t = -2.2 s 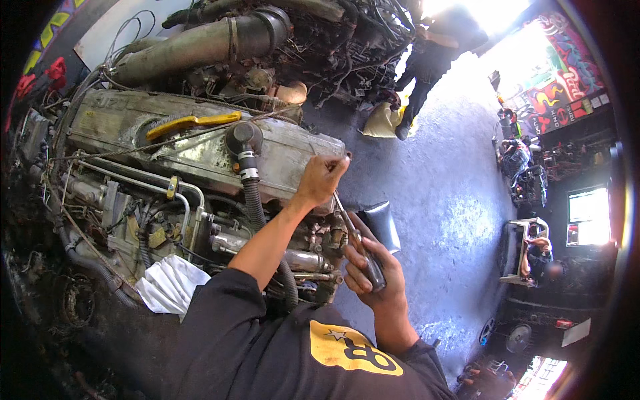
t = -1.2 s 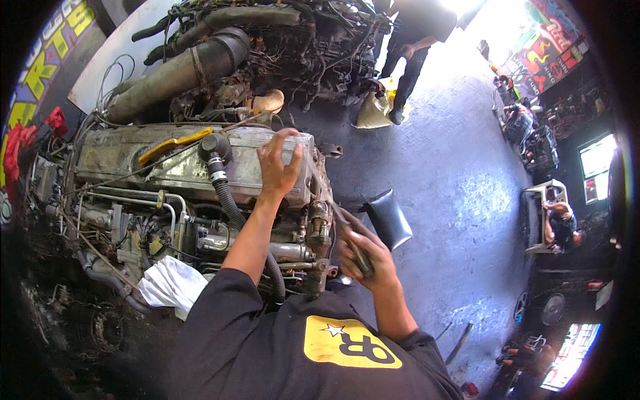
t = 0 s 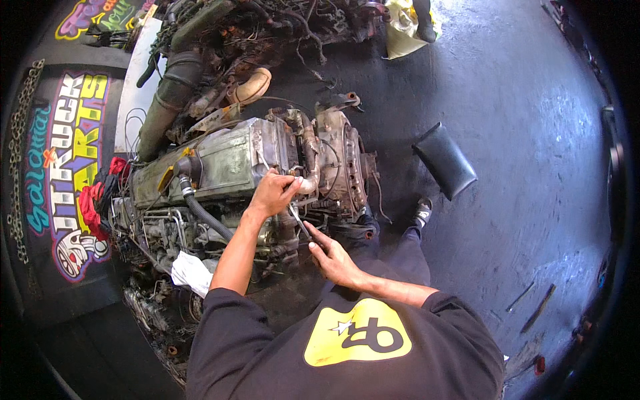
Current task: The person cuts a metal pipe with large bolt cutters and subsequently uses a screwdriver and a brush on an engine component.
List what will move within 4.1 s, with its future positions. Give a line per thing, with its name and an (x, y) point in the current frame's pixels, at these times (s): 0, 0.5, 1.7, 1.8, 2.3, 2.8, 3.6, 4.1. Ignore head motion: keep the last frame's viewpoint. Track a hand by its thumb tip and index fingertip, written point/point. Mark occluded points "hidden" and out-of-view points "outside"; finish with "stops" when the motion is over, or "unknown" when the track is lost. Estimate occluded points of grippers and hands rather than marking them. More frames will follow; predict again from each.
long metal blade tool with brown handle: (307, 233) (290, 228) (287, 231) (288, 228) (288, 221) (287, 214) (287, 220) (291, 217)
left hand: (301, 181)/(293, 189) (286, 160)/(278, 170) (284, 166)/(272, 175) (284, 160)/(271, 170) (286, 159)/(273, 169) (289, 152)/(272, 159) (289, 159)/(275, 166) (291, 158)/(274, 165)
right hand: (311, 245)/(306, 222) (296, 243)/(292, 221) (295, 247)/(287, 230) (296, 242)/(288, 224) (297, 237)/(290, 219) (294, 229)/(287, 212) (294, 235)/(288, 217) (300, 234)/(293, 217)

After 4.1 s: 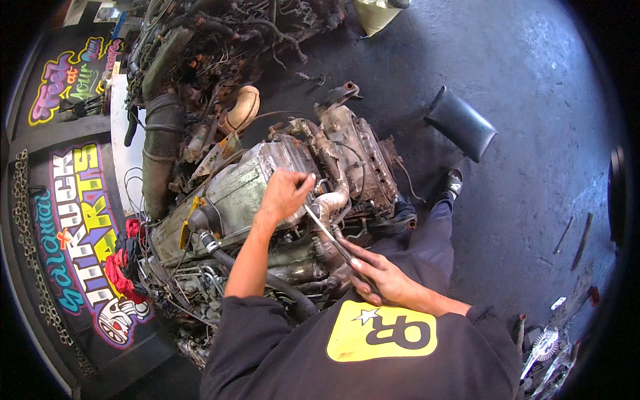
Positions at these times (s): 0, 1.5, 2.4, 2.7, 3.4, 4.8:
long metal blade tool with brown handle: (337, 245) (326, 234) (321, 229) (315, 228) (313, 225) (346, 230)
left hand: (314, 176)/(297, 189) (308, 169)/(294, 180) (302, 159)/(287, 171) (295, 156)/(281, 170) (300, 162)/(288, 175) (316, 175)/(308, 179)
right hand: (353, 262)/(338, 243) (340, 254)/(327, 235) (331, 249)/(320, 226) (327, 246)/(317, 226) (330, 248)/(320, 227) (380, 247)/(373, 226)

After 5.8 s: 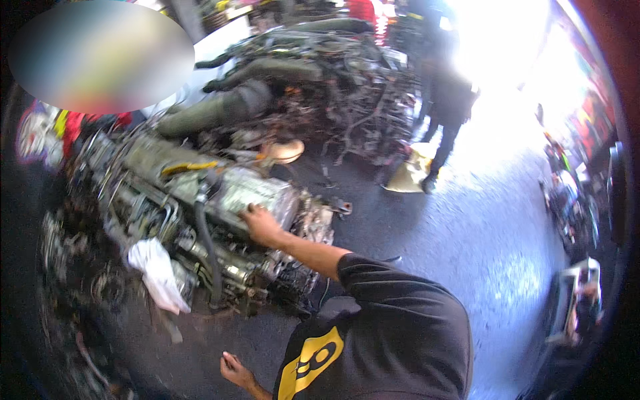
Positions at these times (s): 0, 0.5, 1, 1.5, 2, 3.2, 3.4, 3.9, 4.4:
long metal blade tool with brown handle: (279, 237) (254, 229) (234, 222) (238, 216) (253, 225) (176, 220) (182, 216) (185, 223) (157, 229)
yellow wire brush: (190, 167) (190, 167) (183, 172) (191, 154) (288, 187) (303, 199) (287, 205) (273, 212) (279, 212)
left hand: (224, 352)/(235, 361) (210, 291)/(217, 298) (259, 275)/(258, 274) (271, 235)/(255, 214) (286, 239)/(277, 226) (185, 210)/(179, 208) (190, 209)/(185, 207) (190, 227)/(188, 214) (160, 230)/(158, 226)
right hand: (251, 223)/(242, 212) (244, 220)/(245, 207) (203, 168)/(203, 162) (201, 157)/(211, 155) (316, 199)/(300, 189) (326, 214)/(318, 205) (308, 218)/(300, 208) (295, 223)/(285, 213) (300, 227)/(292, 214)

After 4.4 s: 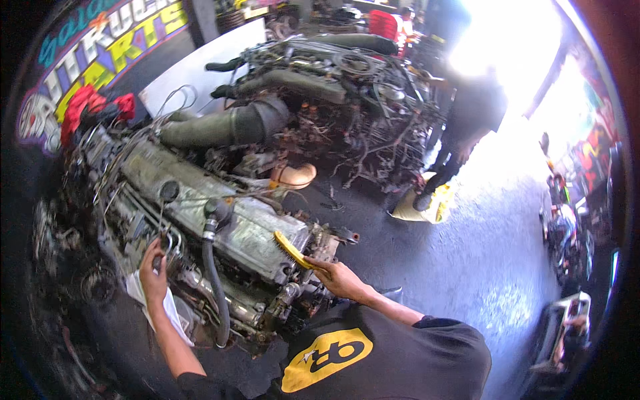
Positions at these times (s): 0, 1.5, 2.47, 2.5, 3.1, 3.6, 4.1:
long metal blade tool with brown handle: (159, 257) (166, 242) stops
yellow wire brush: (296, 254) (246, 245) (261, 215) (262, 216) (261, 228) (305, 248) (271, 232)
left hand: (163, 260)/(161, 254) (227, 287)/(194, 277) (220, 286)/(195, 275) (220, 286)/(194, 276) (204, 291)/(189, 283) (217, 291)/(198, 286) (213, 286)/(190, 285)
right hand: (317, 272)/(309, 256) (284, 257)/(263, 244) (286, 230)/(269, 218) (287, 230)/(269, 218) (289, 244)/(268, 230) (335, 264)/(325, 248) (305, 245)/(292, 237)

